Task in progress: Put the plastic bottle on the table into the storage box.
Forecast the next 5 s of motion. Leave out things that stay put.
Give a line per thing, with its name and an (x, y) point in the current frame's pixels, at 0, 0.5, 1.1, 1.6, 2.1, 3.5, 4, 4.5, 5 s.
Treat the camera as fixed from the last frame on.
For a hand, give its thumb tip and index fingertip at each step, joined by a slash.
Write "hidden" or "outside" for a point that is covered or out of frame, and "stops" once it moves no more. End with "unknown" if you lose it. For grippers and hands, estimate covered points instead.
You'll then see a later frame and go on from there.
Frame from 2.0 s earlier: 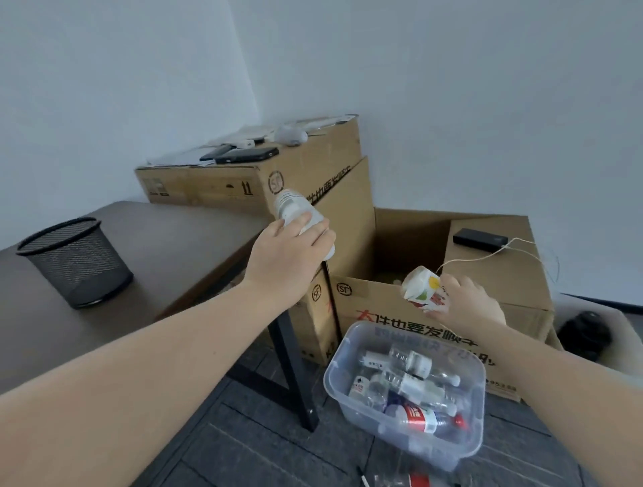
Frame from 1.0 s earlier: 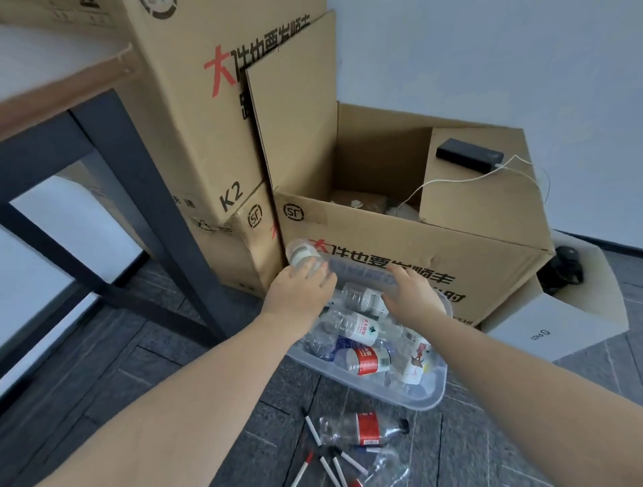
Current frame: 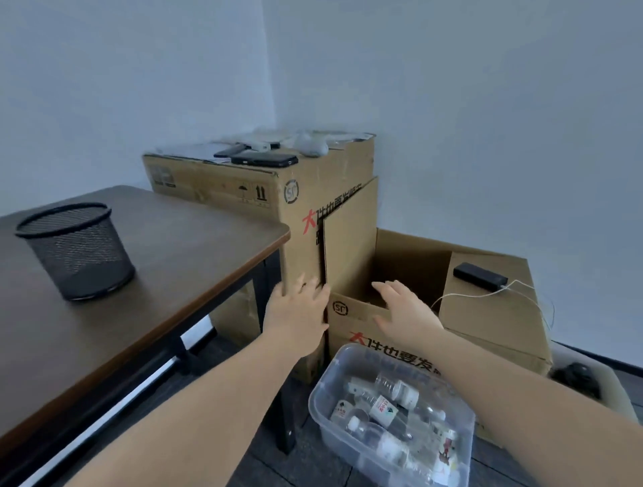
clear bottle with white, red and green label: hidden outside outside outside outside outside (289, 140) (406, 313) (410, 380)
clear ribbed bottle with white label: hidden outside outside outside outside outside (121, 107) (346, 273) (355, 342)
left hand: (329, 314)/(329, 275) (156, 243)/(140, 173) outside outside outside outside (103, 149)/(86, 60) (336, 291)/(337, 245) (349, 352)/(349, 316)
right hand: (374, 314)/(374, 277) (236, 224)/(237, 168) outside outside outside outside (278, 169)/(317, 135) (408, 337)/(427, 320) (403, 388)/(427, 375)

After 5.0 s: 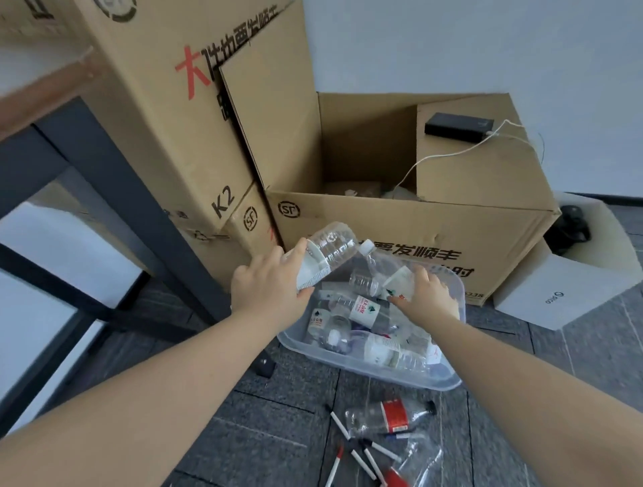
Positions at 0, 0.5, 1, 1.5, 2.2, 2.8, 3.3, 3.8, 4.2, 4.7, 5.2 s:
clear bottle with white, red and green label: (392, 277) (389, 290) (390, 306) stops
clear ribbed bottle with white label: (320, 257) (325, 263) (317, 310) stops
left hand: (313, 276)/(301, 225) (329, 281)/(302, 244) (312, 283)/(288, 247) (263, 243)/(239, 159) unknown
right hand: (390, 294)/(415, 271) (376, 290)/(393, 268) (360, 285)/(374, 253) (332, 209)/(341, 143) unknown

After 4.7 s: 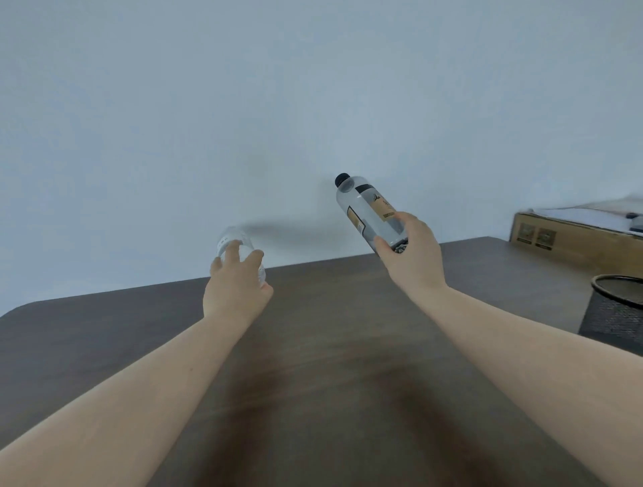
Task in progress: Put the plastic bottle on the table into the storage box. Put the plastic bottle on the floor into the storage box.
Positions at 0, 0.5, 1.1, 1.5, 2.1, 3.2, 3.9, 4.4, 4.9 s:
gray-label bottle with black cap: (372, 214) outside hidden hidden outside outside stops
clear water bottle with white cap: (239, 256) (407, 186) outside outside outside outside stops
left hand: (260, 283)/(259, 255) (474, 229)/(474, 183) outside outside outside outside outside outside outside
right hand: (380, 235)/(391, 214) outside unknown

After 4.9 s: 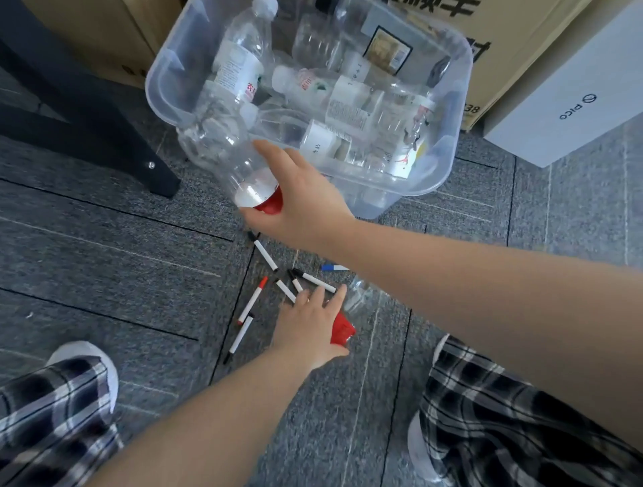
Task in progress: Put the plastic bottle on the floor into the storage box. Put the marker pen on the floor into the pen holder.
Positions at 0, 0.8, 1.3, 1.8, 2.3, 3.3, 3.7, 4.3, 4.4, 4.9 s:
red-label bottle with black cap: (246, 176) (226, 14) outside (367, 69) (382, 68) stops
red-label bottle with yellow cap: (341, 325) (255, 278) (140, 61) outside (260, 36) (248, 51) stops
blue-capped marker: (336, 267) (336, 267) (336, 267) (336, 267) (336, 267) (336, 267) (336, 267) (336, 285) (332, 285) (331, 254)
red-capped marker: (252, 300) (252, 300) (252, 300) (252, 300) (252, 300) (252, 300) (252, 300) (261, 287) (260, 287) (259, 280)
left hand: (352, 346)/(342, 278) (256, 311)/(262, 220) (185, 68)/outside outside (278, 32)/outside (223, 255)/(196, 221) (245, 276)/(227, 254) (261, 281)/(249, 264) (258, 283)/(245, 266) (259, 286)/(251, 277)
right hand: (244, 202)/(254, 133) (184, 30)/outside outside outside outside (330, 265)/(310, 242) (358, 276)/(340, 255) (335, 291)/(340, 274) (340, 302)/(338, 282) (337, 266)/(334, 252)

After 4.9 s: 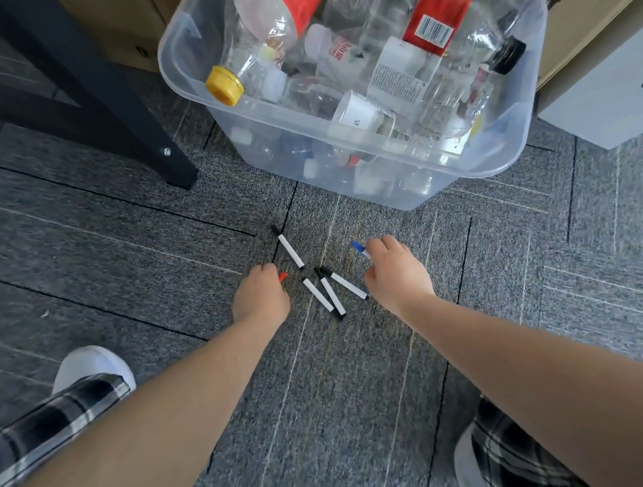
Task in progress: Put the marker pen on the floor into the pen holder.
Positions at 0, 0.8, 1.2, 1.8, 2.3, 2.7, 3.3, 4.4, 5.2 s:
blue-capped marker: (363, 250) (347, 271) (354, 272) (355, 246) (332, 285) (355, 260) (346, 233) hidden hidden
red-capped marker: (281, 279) (263, 314) (261, 301) (293, 283) (252, 260) (284, 247) (295, 242) hidden hidden
black-capped marker: (263, 335) (267, 321) (264, 306) (304, 284) (256, 265) (286, 252) (299, 251) hidden hidden
black-capped marker: (347, 284) (342, 281) (348, 275) (352, 246) (327, 282) (356, 263) (351, 232) hidden hidden
black-capped marker: (331, 292) (331, 292) (331, 292) (331, 292) (327, 288) (349, 271) (349, 243) hidden hidden
left hand: (282, 286)/(273, 276) (270, 322)/(260, 322) (266, 294)/(260, 307) (312, 282)/(299, 292) (261, 261)/(252, 269) (288, 251)/(280, 238) (297, 251)/(284, 248) unknown
right hand: (371, 264)/(366, 248) (347, 280)/(349, 271) (360, 279)/(358, 276) (353, 254)/(351, 255) (332, 295)/(334, 284) (354, 273)/(353, 264) (342, 241)/(342, 244) unknown

